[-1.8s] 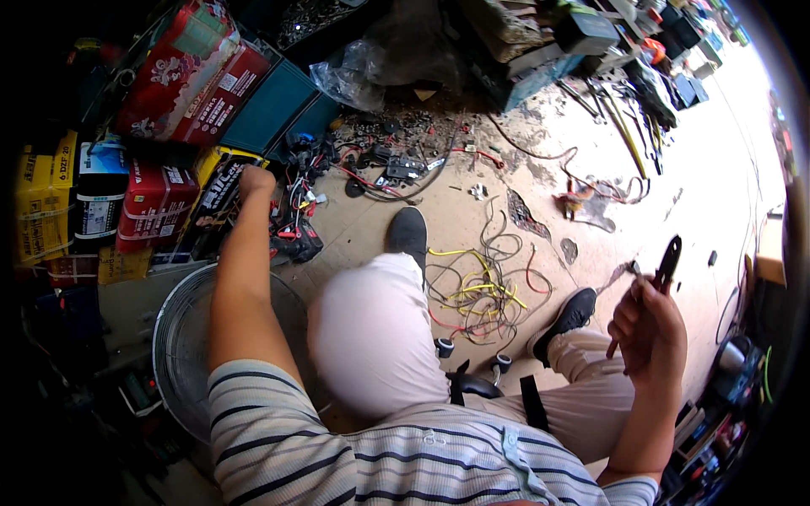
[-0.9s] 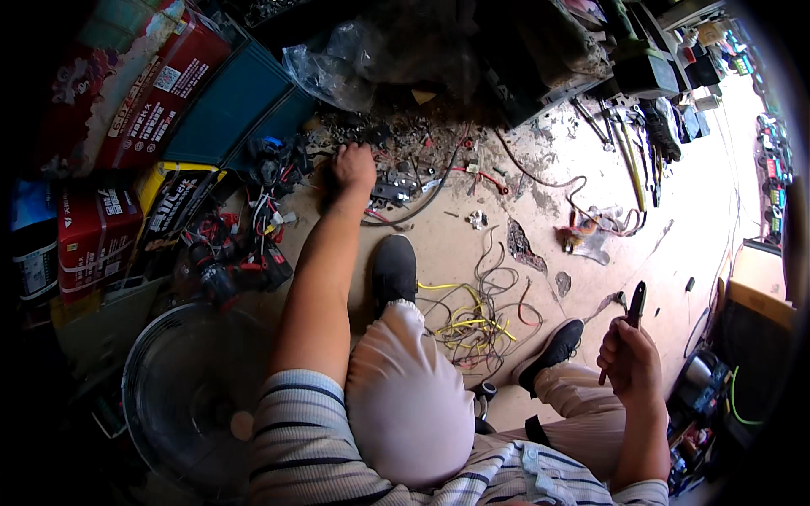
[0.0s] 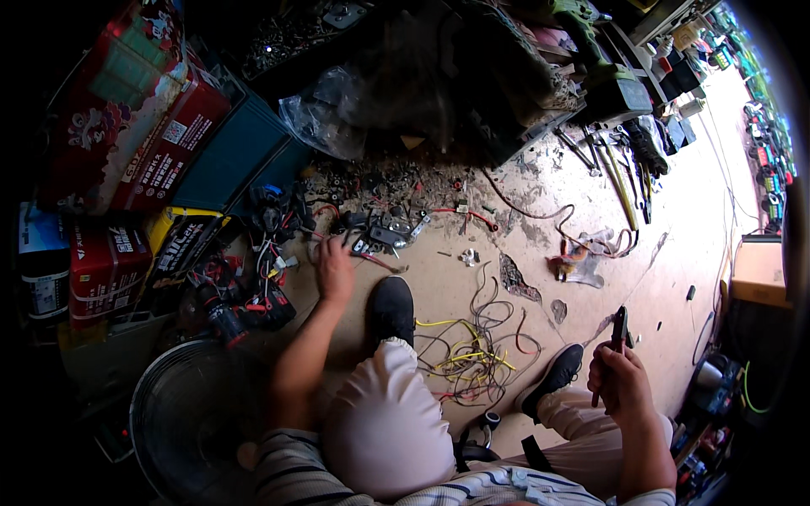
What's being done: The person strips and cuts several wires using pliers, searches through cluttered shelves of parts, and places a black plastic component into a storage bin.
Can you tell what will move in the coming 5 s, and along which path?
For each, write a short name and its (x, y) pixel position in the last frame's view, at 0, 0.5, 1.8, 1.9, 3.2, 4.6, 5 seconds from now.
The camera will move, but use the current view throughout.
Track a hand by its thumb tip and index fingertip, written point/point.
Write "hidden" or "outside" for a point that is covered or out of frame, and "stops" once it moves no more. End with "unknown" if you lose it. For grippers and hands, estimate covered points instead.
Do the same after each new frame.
red-handled cutting pliers: (615, 344) (614, 337) (608, 328) (610, 328) stops
large clear plastic bag: (402, 86) (402, 86) (417, 170) (417, 170) hidden hidden hidden
small crumpled clear plastic bag: (323, 118) (323, 118) (323, 118) (323, 118) (323, 118) (316, 97) (320, 116)
left hand: (345, 249)/(341, 242) (354, 206)/(344, 189) (415, 200)/(399, 179) (405, 192)/(395, 181) (379, 158)/(372, 136) (302, 75)/(290, 76) (331, 128)/(307, 120)

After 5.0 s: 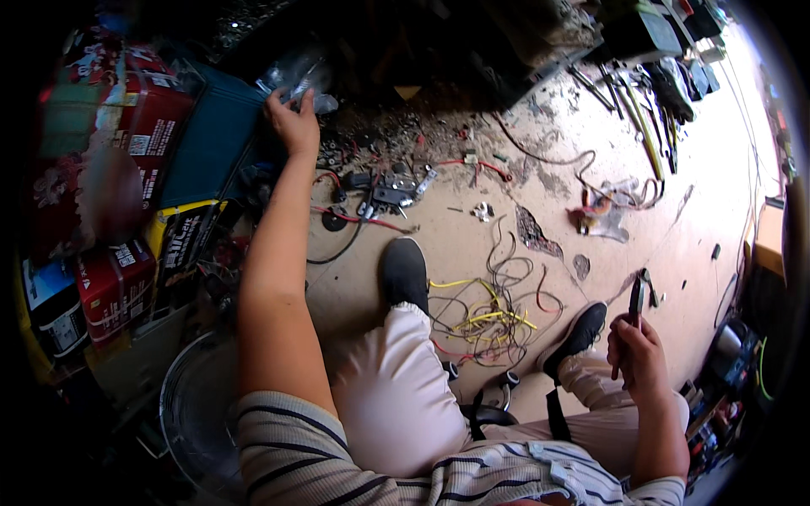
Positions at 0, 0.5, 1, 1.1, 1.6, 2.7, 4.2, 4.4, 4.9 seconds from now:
red-handled cutting pliers: (633, 314) (599, 347) (579, 273) stops
black electrical part with red and black cables: (392, 194) (406, 191) (389, 191) (389, 191) (361, 186) stops
left hand: (312, 92)/(284, 89) (414, 198)/(409, 181) (423, 258)/(429, 242) (421, 244)/(428, 225) (397, 214)/(389, 205) (425, 218)/(425, 205) (463, 295)/(460, 289) (464, 298)/(459, 294) (456, 300)/(456, 299)
right hand: (623, 322)/(617, 328) (586, 341)/(588, 342) (569, 283)/(578, 281) (566, 283)/(575, 282) (572, 278)/(581, 275) (506, 288)/(513, 266) (537, 304)/(544, 298) (531, 301)/(538, 295) (495, 314)/(506, 267)

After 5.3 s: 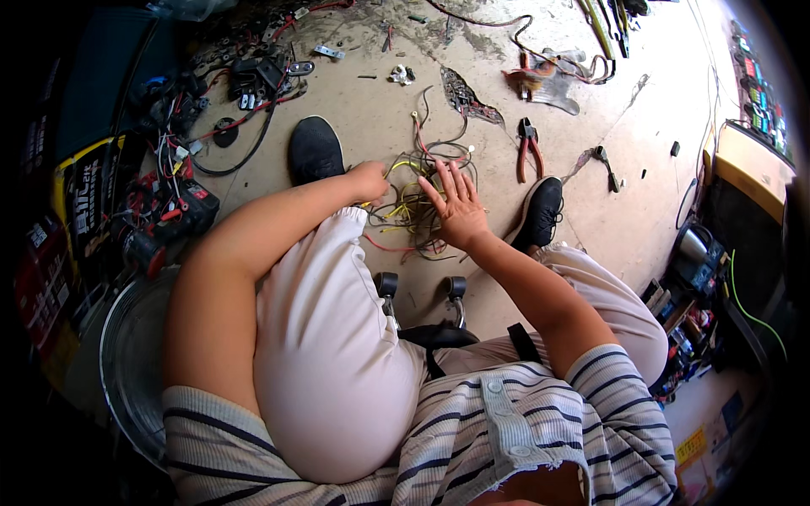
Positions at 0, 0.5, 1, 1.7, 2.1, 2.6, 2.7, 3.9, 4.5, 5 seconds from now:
red-handled cutting pliers: (528, 145) (528, 145) (528, 145) (528, 145) (528, 145) (528, 145) (528, 145) (522, 131) (514, 134) (495, 129)
bunch of yellow, black and red wires: (414, 202) (414, 197) (417, 174) (364, 149) (354, 145) (352, 143) (355, 144) (352, 152) (357, 153) (363, 155)
left hand: (386, 188)/(385, 186) (383, 186)/(382, 171) (413, 194)/(396, 175) (370, 122)/(378, 134) (358, 124)/(359, 131) (363, 127)/(363, 132) (367, 135)/(370, 137) (374, 155)/(370, 150) (375, 160)/(375, 153) (373, 156)/(376, 143)
right hand: (436, 223)/(423, 173) (446, 181)/(441, 157) (430, 176)/(445, 167) (366, 178)/(373, 146) (429, 211)/(423, 182) (416, 204)/(415, 199) (422, 203)/(420, 201) (499, 142)/(527, 129) (511, 149)/(522, 142) (523, 81)/(530, 49)

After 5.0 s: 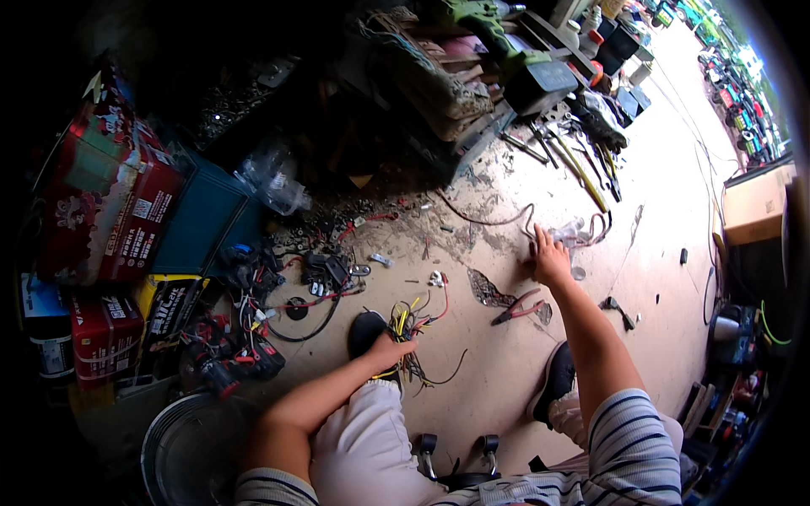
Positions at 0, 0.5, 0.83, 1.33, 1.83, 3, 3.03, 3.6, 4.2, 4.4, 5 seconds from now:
bunch of yellow, black and red wires: (409, 339) (408, 331) (410, 328) (408, 329) (397, 344) (403, 333) (403, 332) (397, 330) (393, 331) (374, 318) (327, 385)
long brown twisted cable: (528, 221) (545, 245) (551, 256) (603, 184) (454, 376) (496, 265) (497, 265) (389, 276) (476, 103) hidden hidden
gray work glove with red cuff: (566, 242) (562, 250) (559, 257) (552, 271) hidden (549, 267) stops
left hand: (417, 343)/(420, 332) (421, 338)/(421, 329) (419, 338)/(419, 331) (417, 338)/(419, 330) (414, 333)/(417, 326) (413, 336)/(414, 327) (412, 335)/(413, 326) (404, 328)/(405, 330) (401, 323)/(400, 323) (382, 303)/(382, 308) (346, 357)/(360, 362)
right hand: (535, 262)/(537, 231) (539, 267)/(553, 260) (551, 271)/(560, 274) (621, 178)/(612, 176) (414, 323)/(402, 354) (516, 265)/(514, 258) (516, 267)/(514, 259) (398, 266)/(406, 264) (502, 120)/(499, 116) (608, 339)/(601, 333) (652, 466)/(645, 451)

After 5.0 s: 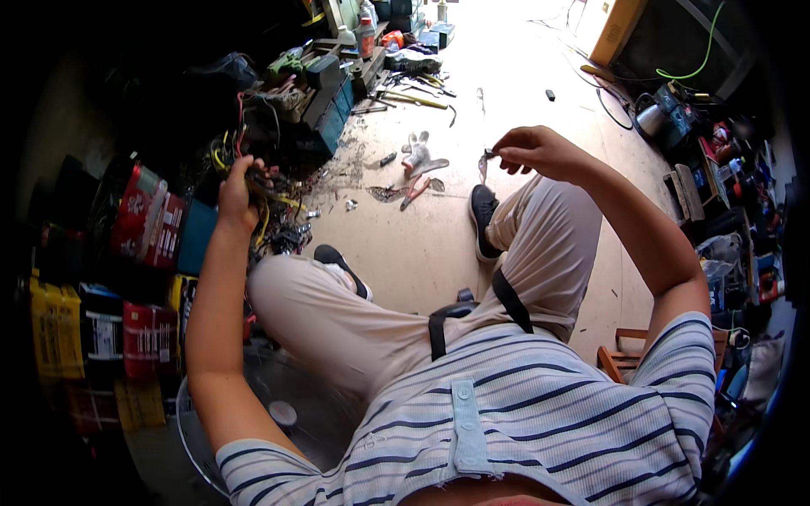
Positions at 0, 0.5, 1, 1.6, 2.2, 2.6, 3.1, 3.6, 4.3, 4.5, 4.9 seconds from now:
bunch of yellow, black and red wires: (253, 180) (319, 169) (317, 168) (334, 185) (383, 240) (394, 187) (618, 3) (709, 35) (755, 126) (767, 158) (785, 203)
black plastic connector with short cable: (508, 155) (508, 155) (508, 155) (508, 155) (431, 190) (517, 109) (669, 13) hidden hidden hidden hidden
left hand: (252, 155)/(258, 160) (323, 145)/(323, 155) (313, 152)/(314, 161) (331, 184)/(333, 184) (387, 234)/(384, 238) (406, 181)/(404, 184) (631, 9)/(632, 19) (719, 35)/(721, 50) (760, 137)/(757, 135) (771, 170)/(769, 163) unknown
right hand: (505, 149)/(499, 153) (442, 209)/(439, 208) (427, 195)/(425, 193) (489, 151)/(494, 141) (433, 195)/(438, 192) (505, 122)/(507, 140) (653, 24)/(647, 29) unknown

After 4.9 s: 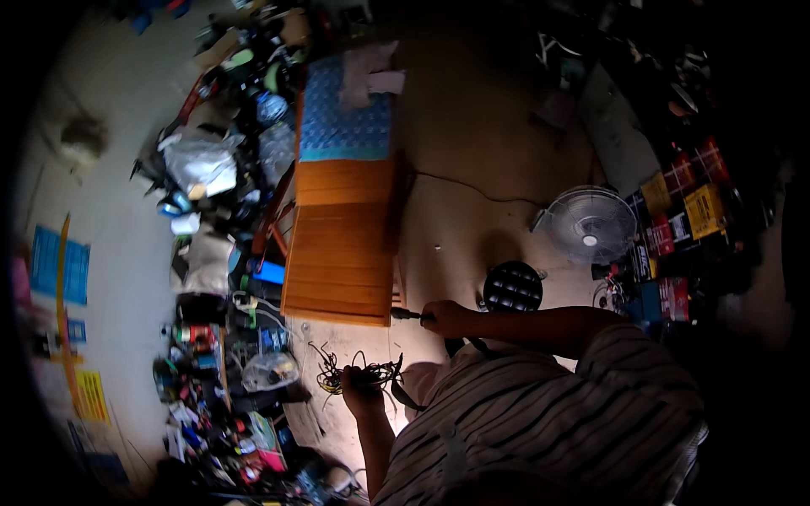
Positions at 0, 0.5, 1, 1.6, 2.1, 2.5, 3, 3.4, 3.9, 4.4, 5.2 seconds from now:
bunch of yellow, black and red wires: (356, 376) (349, 230) (395, 120) (446, 65) (453, 24) (451, 13) outside outside outside outside outside
black plastic connector with short cable: (418, 316) (450, 213) (504, 169) (532, 66) (528, 4) outside outside hidden hidden hidden hidden
left hand: (344, 364)/(350, 372) (345, 221)/(348, 228) (397, 113)/(398, 116) (444, 58)/(445, 61) (455, 21)/(455, 23) (451, 10)/(452, 11) outside outside outside outside outside
right hand: (418, 315)/(418, 314) (444, 229)/(447, 242) (499, 189)/(496, 199) (530, 82)/(527, 88) (529, 7)/(534, 14) outside outside outside outside outside outside

